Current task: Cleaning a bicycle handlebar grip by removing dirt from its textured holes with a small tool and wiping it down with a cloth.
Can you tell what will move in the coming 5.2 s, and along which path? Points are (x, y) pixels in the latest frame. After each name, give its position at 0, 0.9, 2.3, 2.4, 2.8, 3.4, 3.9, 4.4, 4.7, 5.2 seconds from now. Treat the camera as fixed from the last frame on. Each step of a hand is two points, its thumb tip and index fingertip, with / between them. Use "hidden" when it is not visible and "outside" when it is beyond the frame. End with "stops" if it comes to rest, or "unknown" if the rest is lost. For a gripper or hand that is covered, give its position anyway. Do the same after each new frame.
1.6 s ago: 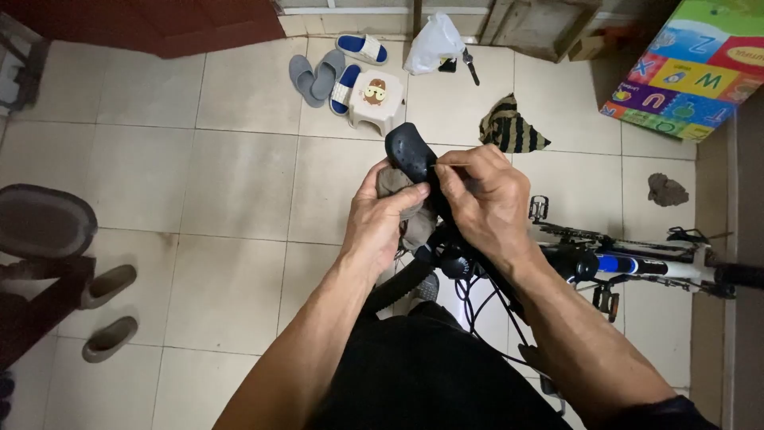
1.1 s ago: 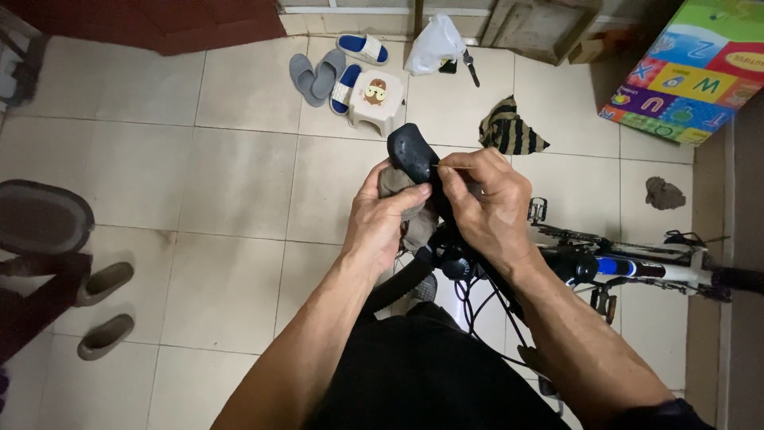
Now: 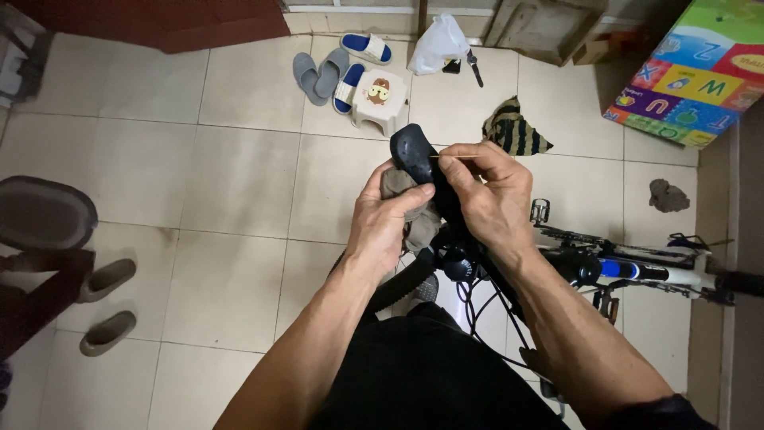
wooden toothpick: (452, 156) (436, 157) (422, 147) (418, 146) (444, 134) (440, 139) (437, 141) (433, 145) (418, 148) (429, 142)
right hand: (442, 160)/(442, 154) (444, 154)/(434, 157) (422, 142)/(418, 144) (420, 140)/(414, 143) (425, 142)/(426, 137) (430, 151)/(428, 146) (427, 147)/(425, 144) (423, 144)/(421, 142) (418, 144)/(414, 146) (414, 138)/(416, 150)

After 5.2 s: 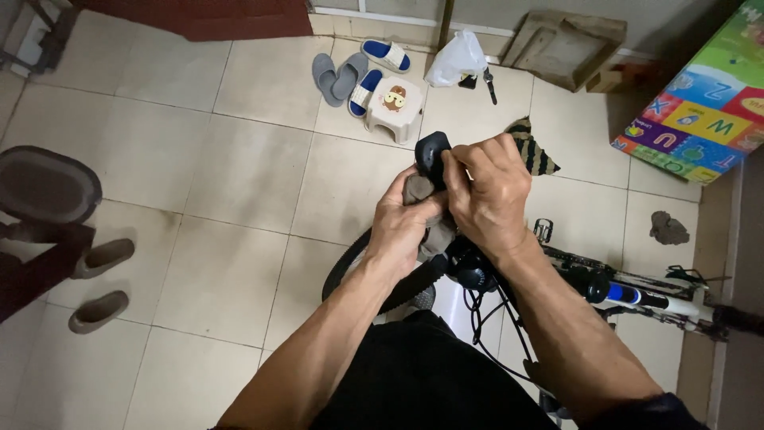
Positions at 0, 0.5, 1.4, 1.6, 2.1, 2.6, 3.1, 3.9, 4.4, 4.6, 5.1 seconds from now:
wooden toothpick: (460, 151) (470, 147) (458, 145) (448, 147) (465, 144) (481, 141) (461, 144) (491, 149) (484, 164) (485, 173) (478, 181)
left hand: (448, 192)/(433, 167) (451, 192)/(434, 169) (454, 190)/(433, 167) (450, 192)/(433, 167) (445, 193)/(430, 167) (453, 195)/(432, 170) (453, 194)/(432, 170) (449, 196)/(429, 175) (448, 192)/(425, 171) (446, 191)/(421, 170) (459, 193)/(413, 166)
right hand: (447, 146)/(448, 158) (464, 146)/(462, 148) (449, 147)/(447, 140) (442, 143)/(438, 142) (446, 133)/(441, 140) (460, 146)/(461, 139) (442, 150)/(446, 144) (474, 150)/(472, 146) (472, 165)/(465, 161) (472, 176)/(468, 170) (466, 182)/(463, 177)

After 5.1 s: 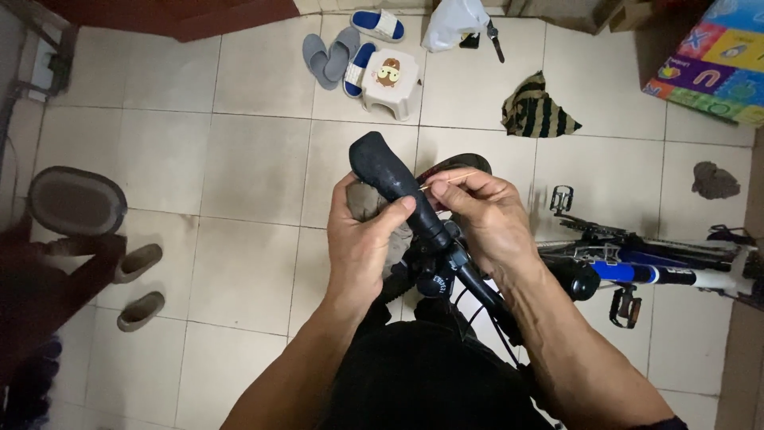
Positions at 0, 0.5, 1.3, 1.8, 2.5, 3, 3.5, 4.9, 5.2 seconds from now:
wooden toothpick: (446, 182) (442, 179) (444, 183) (433, 191) (445, 168) (441, 179) (416, 190) (444, 190) (432, 193)
left hand: (421, 202)/(374, 172) (412, 207)/(378, 175) (416, 207)/(379, 177) (415, 206)/(378, 177) (408, 202)/(375, 174) (410, 205)/(378, 175) (407, 201)/(377, 174) (402, 196)/(373, 167) (403, 196)/(374, 167)
right hand: (431, 186)/(430, 178) (423, 186)/(423, 179) (423, 189)/(424, 186) (423, 194)/(421, 191) (433, 174)/(434, 177) (422, 188)/(424, 185) (414, 181)/(413, 189) (424, 199)/(423, 193) (426, 195)/(424, 189)

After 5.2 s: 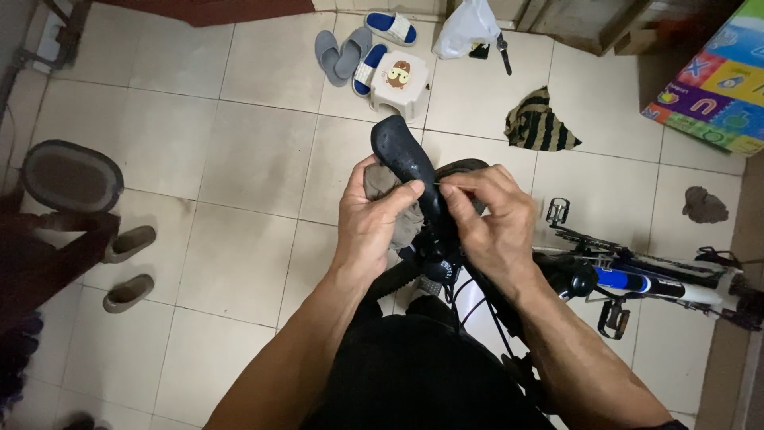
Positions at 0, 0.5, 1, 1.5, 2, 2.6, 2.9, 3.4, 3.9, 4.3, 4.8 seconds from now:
wooden toothpick: (451, 185) (449, 183) (468, 175) (474, 180) (465, 165) (453, 161) (438, 160) (460, 148) (442, 149) (434, 154) (430, 156)
right hand: (445, 187)/(443, 181) (442, 182)/(441, 183) (450, 178)/(451, 172) (451, 182)/(454, 175) (442, 168)/(445, 161) (438, 163)/(437, 161) (429, 160)/(429, 162) (449, 153)/(444, 151) (427, 157)/(424, 155) (428, 153)/(425, 152) (425, 156)/(424, 159)

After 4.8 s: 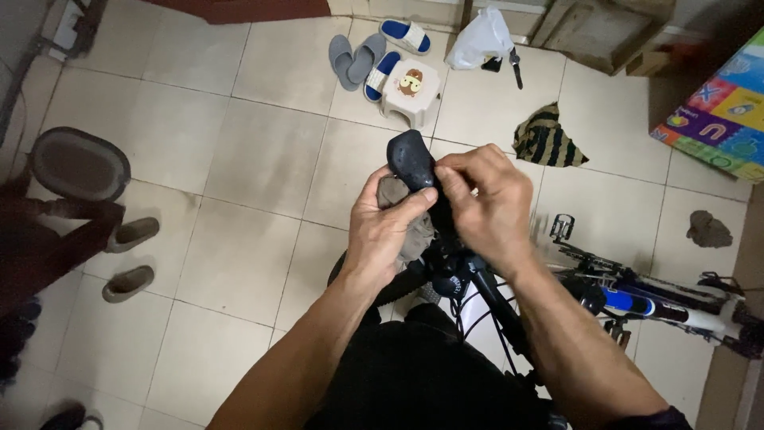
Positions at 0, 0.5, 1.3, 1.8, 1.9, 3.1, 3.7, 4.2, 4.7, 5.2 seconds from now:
wooden toothpick: (445, 166) (466, 149) (433, 159) (458, 143) (465, 139) (421, 141) (435, 128) (432, 129) (423, 135) (434, 126)
right hand: (440, 166)/(439, 169) (442, 153)/(441, 150) (431, 151)/(426, 156) (439, 153)/(437, 156) (442, 147)/(440, 150) (422, 138)/(417, 141) (422, 134)/(417, 134) (419, 133)/(415, 132) (416, 131)/(413, 134) (426, 136)/(421, 136)

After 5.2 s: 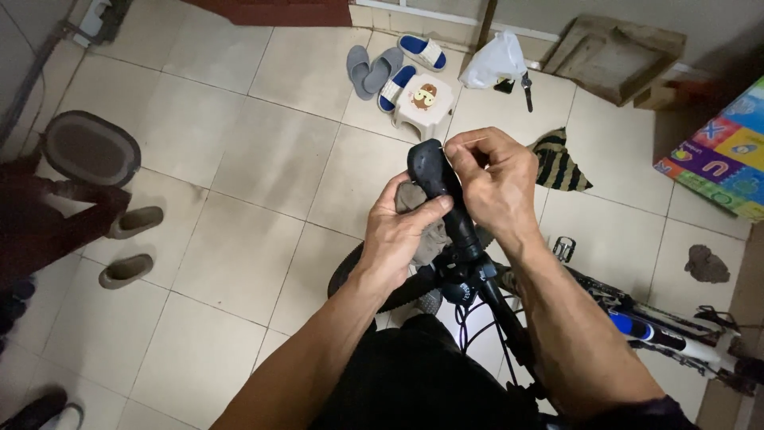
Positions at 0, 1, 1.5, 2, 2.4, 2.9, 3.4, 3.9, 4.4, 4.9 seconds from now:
wooden toothpick: (463, 143) (449, 152) (445, 147) (501, 147) (508, 186) (488, 176) (501, 216) (509, 212) (481, 170) (469, 150)
right hand: (455, 152)/(450, 151) (444, 150)/(441, 147) (447, 146)/(445, 146) (483, 152)/(483, 151) (487, 190)/(488, 187) (465, 180)/(466, 175) (480, 214)/(484, 208) (487, 211)/(488, 208) (467, 175)/(466, 169) (455, 154)/(454, 146)

